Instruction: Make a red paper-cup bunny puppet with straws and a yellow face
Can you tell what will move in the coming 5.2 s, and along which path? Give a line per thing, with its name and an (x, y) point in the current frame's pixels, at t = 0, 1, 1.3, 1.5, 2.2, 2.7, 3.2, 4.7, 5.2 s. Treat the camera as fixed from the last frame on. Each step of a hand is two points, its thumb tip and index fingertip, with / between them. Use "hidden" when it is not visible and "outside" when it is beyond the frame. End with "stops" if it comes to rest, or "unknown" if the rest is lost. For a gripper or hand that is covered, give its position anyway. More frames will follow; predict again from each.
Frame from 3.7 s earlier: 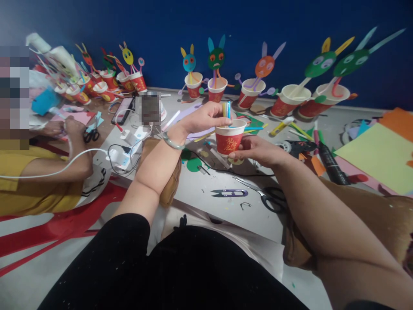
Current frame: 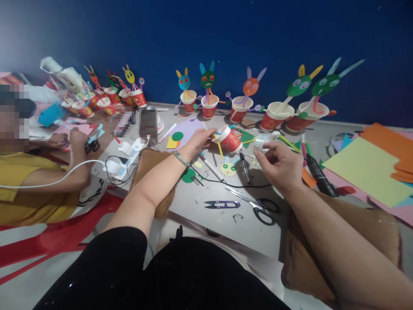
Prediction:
red paper cup with straws: (228, 140) hidden hidden hidden hidden hidden hidden (218, 138) (218, 138)
roll of clear tape: (261, 145) (243, 152) (240, 153) (241, 153) (244, 156) (242, 158) (232, 155) (222, 171) (222, 175)
black-handled scissors: (258, 207) (258, 207) (258, 207) (258, 207) (258, 207) (258, 207) (256, 204) (270, 186) (262, 189)
left hand: (218, 129)/(216, 132) (239, 146)/(240, 141) (239, 145)/(239, 147) (239, 144)/(236, 147) (242, 141)/(232, 148) (240, 144)/(230, 148) (239, 145)/(232, 146) (240, 164)/(231, 159) (239, 172)/(233, 165)
right hand: (253, 153)/(262, 151) (244, 160)/(239, 157) (242, 162)/(238, 158) (239, 162)/(239, 157) (243, 165)/(246, 161) (241, 166)/(239, 156) (267, 207)/(274, 210) (268, 198)/(290, 191) (254, 203)/(284, 196)

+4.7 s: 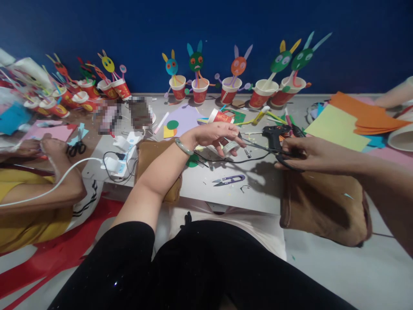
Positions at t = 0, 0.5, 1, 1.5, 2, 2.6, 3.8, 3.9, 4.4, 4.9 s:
roll of clear tape: (230, 147) (230, 151) (232, 150) (226, 145) (226, 144) (227, 144) (229, 145) (230, 145) (230, 145) (235, 138)
black-handled scissors: (274, 152) (268, 156) (267, 156) (269, 151) (267, 151) (279, 146) (267, 170) stops
left hand: (245, 137)/(233, 136) (245, 145)/(235, 141) (248, 143)/(238, 142) (240, 140)/(238, 128) (246, 136)/(237, 127) (246, 134)/(237, 132) (257, 135)/(238, 133) (257, 136)/(237, 133) (248, 138)/(237, 134) (250, 138)/(249, 121)
right hand: (274, 163)/(287, 156) (264, 170)/(284, 161) (265, 165)/(281, 163) (271, 158)/(279, 162) (262, 158)/(275, 159) (265, 152)/(284, 153) (252, 142)/(253, 135) (239, 137)/(242, 135) (238, 133)/(243, 139) (246, 122)/(253, 129)

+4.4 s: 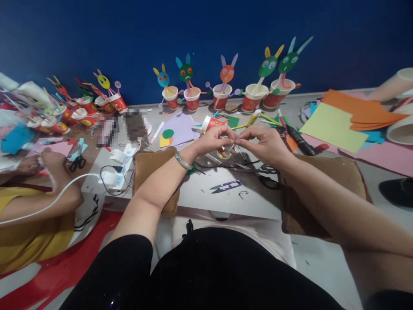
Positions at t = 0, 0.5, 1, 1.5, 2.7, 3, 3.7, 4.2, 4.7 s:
roll of clear tape: (225, 151) (229, 144) (228, 143) (227, 143) (225, 152) (226, 151) (225, 146) stops
left hand: (241, 143)/(230, 139) (242, 143)/(241, 126) (245, 140)/(245, 127) (241, 151)/(247, 130) (244, 137)/(241, 137) (241, 137)/(238, 139) (231, 131)/(230, 133) (232, 131)/(231, 133) (231, 135)/(230, 135)
right hand: (231, 139)/(237, 144) (238, 128)/(245, 134) (238, 124)/(246, 132) (239, 119)/(250, 127) (237, 122)/(250, 125) (239, 121)/(254, 127) (267, 175)/(266, 167) (268, 174)/(267, 170) (271, 172)/(275, 173)

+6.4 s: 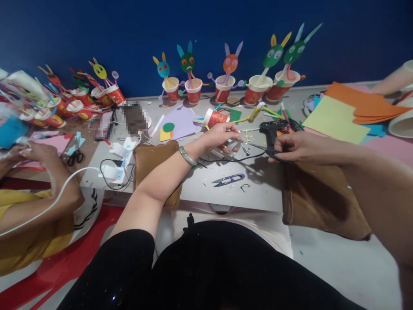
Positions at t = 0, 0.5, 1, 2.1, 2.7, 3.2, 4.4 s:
roll of clear tape: (230, 147) (231, 148) (230, 146) (227, 145) (234, 138) (233, 137) (240, 146)
black-handled scissors: (267, 152) (267, 152) (278, 150) (292, 151) stops
left hand: (238, 136)/(237, 135) (238, 137)/(238, 136) (237, 132)/(235, 131) (238, 127)/(235, 128) (236, 124)/(232, 124) (235, 122)/(229, 123) (238, 120)/(231, 122)

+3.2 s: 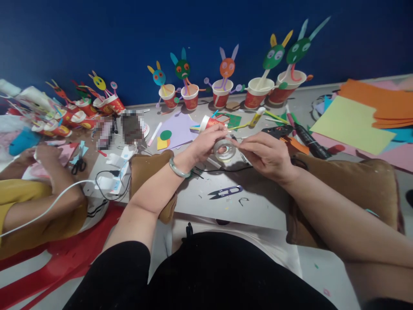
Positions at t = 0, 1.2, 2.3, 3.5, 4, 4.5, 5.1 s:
roll of clear tape: (225, 150) (234, 158) (228, 178) stops
black-handled scissors: (298, 162) (298, 162) (269, 159) (244, 137) (246, 140) (244, 145) (232, 163)
left hand: (231, 130)/(224, 132) (233, 130)/(226, 132) (233, 126)/(224, 130) (241, 144)/(232, 146) (247, 142)/(230, 142) (244, 146)/(230, 143) (250, 161)/(235, 153)
right hand: (238, 148)/(231, 151) (235, 156)/(237, 153) (268, 165)/(272, 157) (232, 136)/(245, 132) (238, 132)/(251, 132) (243, 135)/(256, 135) (244, 155)/(256, 156)

